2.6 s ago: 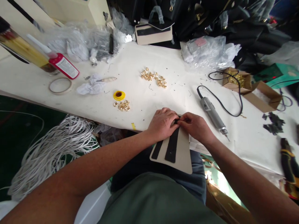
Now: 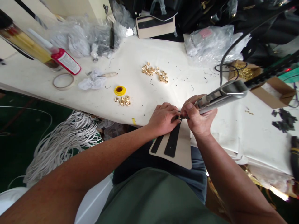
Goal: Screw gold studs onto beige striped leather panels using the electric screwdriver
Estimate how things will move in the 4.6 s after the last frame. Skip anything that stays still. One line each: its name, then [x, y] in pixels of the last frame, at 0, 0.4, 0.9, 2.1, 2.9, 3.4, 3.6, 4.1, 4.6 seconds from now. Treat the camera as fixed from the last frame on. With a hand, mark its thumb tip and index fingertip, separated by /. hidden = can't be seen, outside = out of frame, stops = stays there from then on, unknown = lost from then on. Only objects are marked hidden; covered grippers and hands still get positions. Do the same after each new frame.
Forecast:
beige leather panel with black stripes: [173, 143] [173, 143] [172, 137] [180, 148] [157, 171] [138, 160] [136, 159] [135, 158] [141, 173]
gray electric screwdriver: [217, 98] [219, 100] [209, 98] [213, 118] stops
left hand: [179, 121]/[180, 116] [179, 121]/[180, 118] [178, 121]/[180, 117] [180, 124]/[177, 111] [170, 162]/[171, 149] [140, 150]/[140, 147] [138, 150]/[138, 146] [136, 151]/[137, 147] [133, 173]/[141, 175]

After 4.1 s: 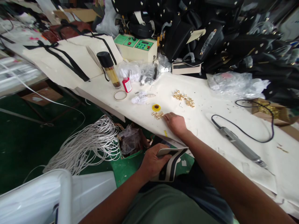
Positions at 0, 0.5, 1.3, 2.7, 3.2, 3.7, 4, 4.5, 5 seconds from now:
beige leather panel with black stripes: [169, 162] [184, 170] [215, 200] [214, 197] [217, 175] [192, 165] [192, 163] [189, 163] [189, 164]
small gold stud: hidden [184, 138] [214, 185] [211, 182] hidden hidden hidden hidden hidden
left hand: [171, 156]/[171, 153] [176, 169]/[185, 171] [205, 190]/[213, 192] [209, 191]/[218, 192] [212, 174]/[217, 176] [207, 150]/[204, 145] [205, 148]/[202, 143] [203, 148]/[200, 143] [201, 145]/[204, 143]
right hand: [164, 116]/[165, 119] [185, 141]/[183, 140] [220, 191]/[211, 191] [219, 193]/[215, 187] [222, 181]/[215, 177] [212, 148]/[219, 155] [208, 145]/[214, 150] [205, 144]/[204, 147] [205, 144]/[204, 146]

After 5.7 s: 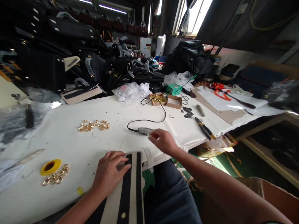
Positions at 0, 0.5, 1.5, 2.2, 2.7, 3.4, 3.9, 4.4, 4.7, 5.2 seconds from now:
beige leather panel with black stripes: [124, 190] [127, 181] [128, 181] [126, 186] [124, 197] [131, 198] stops
right hand: [150, 138]/[150, 136] [173, 116]/[173, 117] [184, 118]/[184, 119] [176, 121]/[176, 123] [176, 121]/[176, 122] [178, 122]/[179, 123] [141, 153]/[144, 154] [131, 164]/[132, 165] stops

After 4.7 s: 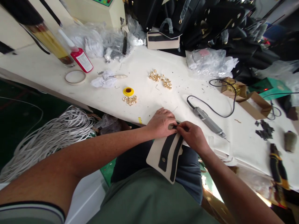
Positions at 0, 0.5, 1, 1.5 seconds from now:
gray electric screwdriver: [209, 121] [209, 121] [207, 118] [231, 112]
right hand: [178, 127]/[179, 129] [180, 126]/[179, 130] [207, 122]/[210, 118] [213, 111]/[209, 119]

